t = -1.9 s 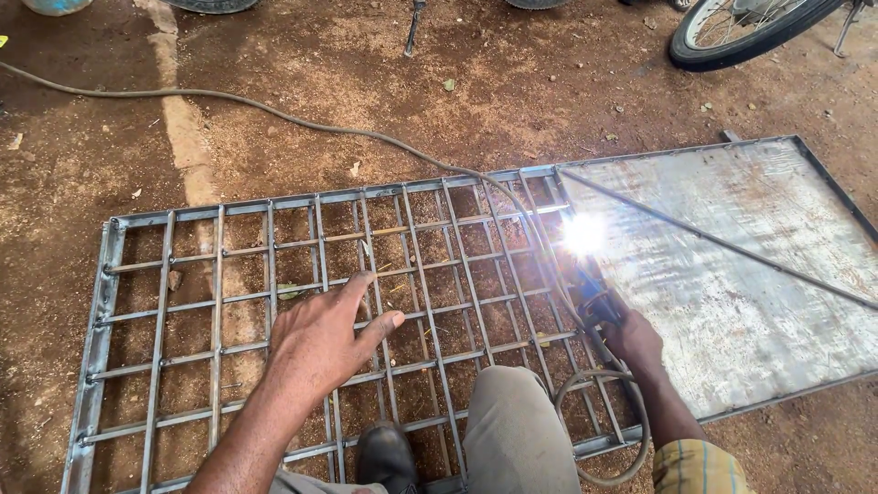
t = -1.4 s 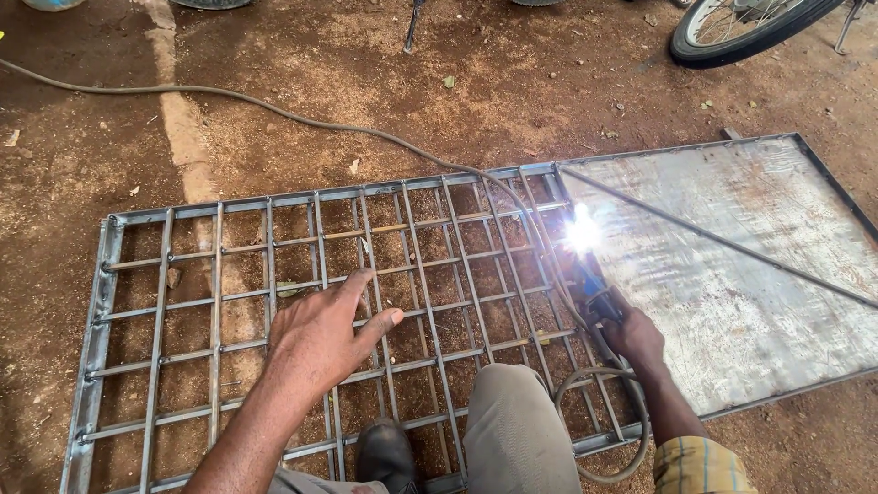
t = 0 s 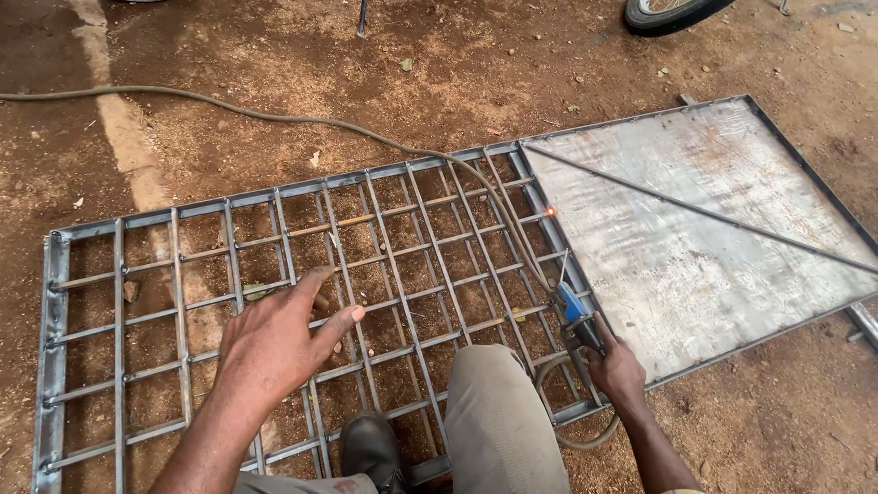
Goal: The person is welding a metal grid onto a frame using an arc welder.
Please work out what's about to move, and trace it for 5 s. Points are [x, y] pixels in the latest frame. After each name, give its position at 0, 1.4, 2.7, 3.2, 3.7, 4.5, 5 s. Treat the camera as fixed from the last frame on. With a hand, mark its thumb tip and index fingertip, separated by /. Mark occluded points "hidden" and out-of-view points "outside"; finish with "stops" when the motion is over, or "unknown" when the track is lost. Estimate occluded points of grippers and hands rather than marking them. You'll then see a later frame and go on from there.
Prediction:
blue and black welding electrode holder: [579, 327] [585, 321] [601, 375] [601, 369] [604, 369] stops
left hand: [356, 317]/[322, 271] [354, 317]/[321, 275] [420, 364]/[420, 311] [424, 361]/[425, 309] [423, 361]/[424, 307] stops
right hand: [589, 352]/[598, 314] [590, 348]/[602, 308] [610, 401]/[621, 361] [604, 395]/[620, 358] stops

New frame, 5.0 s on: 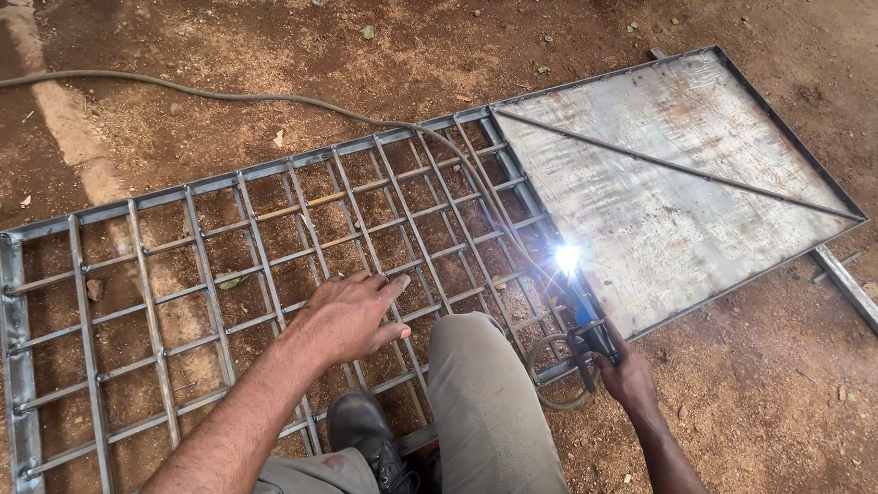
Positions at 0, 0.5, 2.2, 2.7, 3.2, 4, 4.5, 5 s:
blue and black welding electrode holder: [591, 333] [592, 334] hidden [601, 378] [606, 374] stops
left hand: [404, 337]/[400, 282] [406, 335]/[400, 279] [386, 327]/[381, 270] [375, 325]/[369, 269] stops

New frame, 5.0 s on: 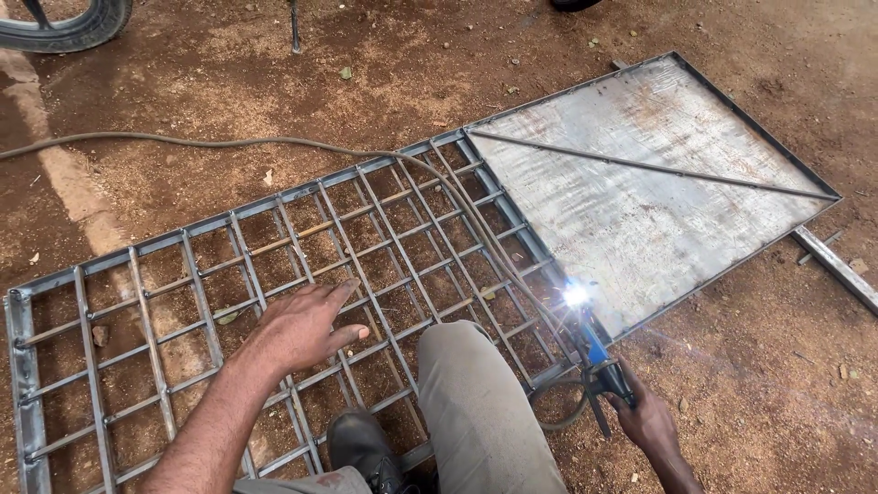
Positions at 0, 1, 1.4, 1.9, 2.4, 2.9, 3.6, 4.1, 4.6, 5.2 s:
blue and black welding electrode holder: [605, 375] hidden hidden hidden [635, 412] [597, 404] [602, 395] stops
left hand: [361, 335]/[350, 284] [364, 332]/[350, 275] [362, 317]/[349, 267] [359, 325]/[348, 271] [348, 347]/[340, 296] [354, 353]/[352, 306] [352, 349]/[350, 307] stops

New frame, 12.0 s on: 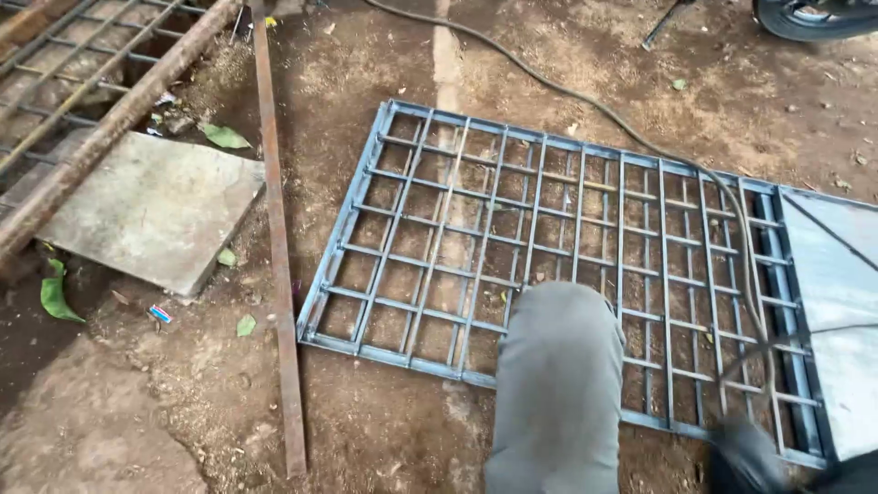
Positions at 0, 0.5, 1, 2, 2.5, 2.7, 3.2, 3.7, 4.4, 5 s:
blue and black welding electrode holder: hidden hidden [529, 85] [510, 93] stops

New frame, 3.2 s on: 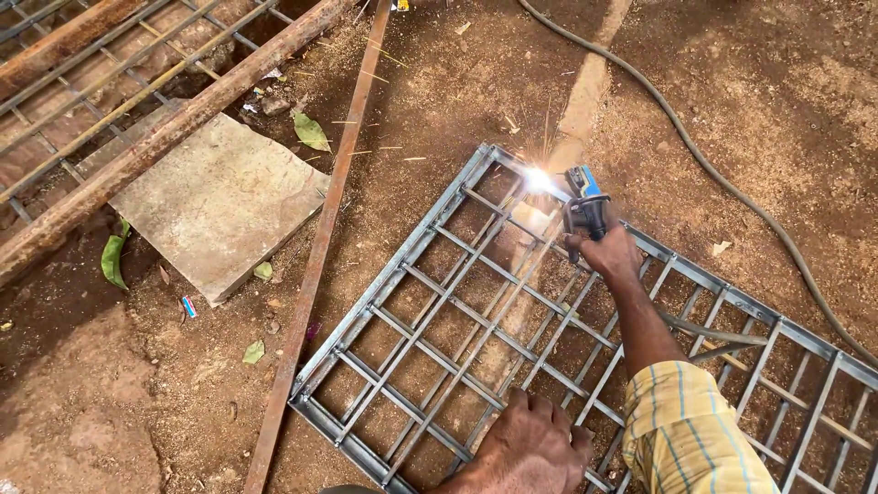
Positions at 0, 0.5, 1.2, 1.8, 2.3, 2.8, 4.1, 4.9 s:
blue and black welding electrode holder: [587, 209] [584, 208] [584, 206] [588, 206] [585, 205] [617, 205] [623, 221] [622, 225]
left hand: [573, 476]/[558, 432] [575, 478]/[558, 437] [568, 481]/[549, 437] [499, 488]/[498, 441] [490, 438]/[547, 395] [467, 461]/[523, 388] outside/[597, 480] [570, 461]/[555, 440]
right hand: [568, 243]/[593, 213] [567, 246]/[597, 210] [565, 240]/[607, 199] [569, 238]/[612, 199] [570, 241]/[612, 200] [599, 242]/[646, 200] [609, 262]/[634, 239] [605, 258]/[632, 226]

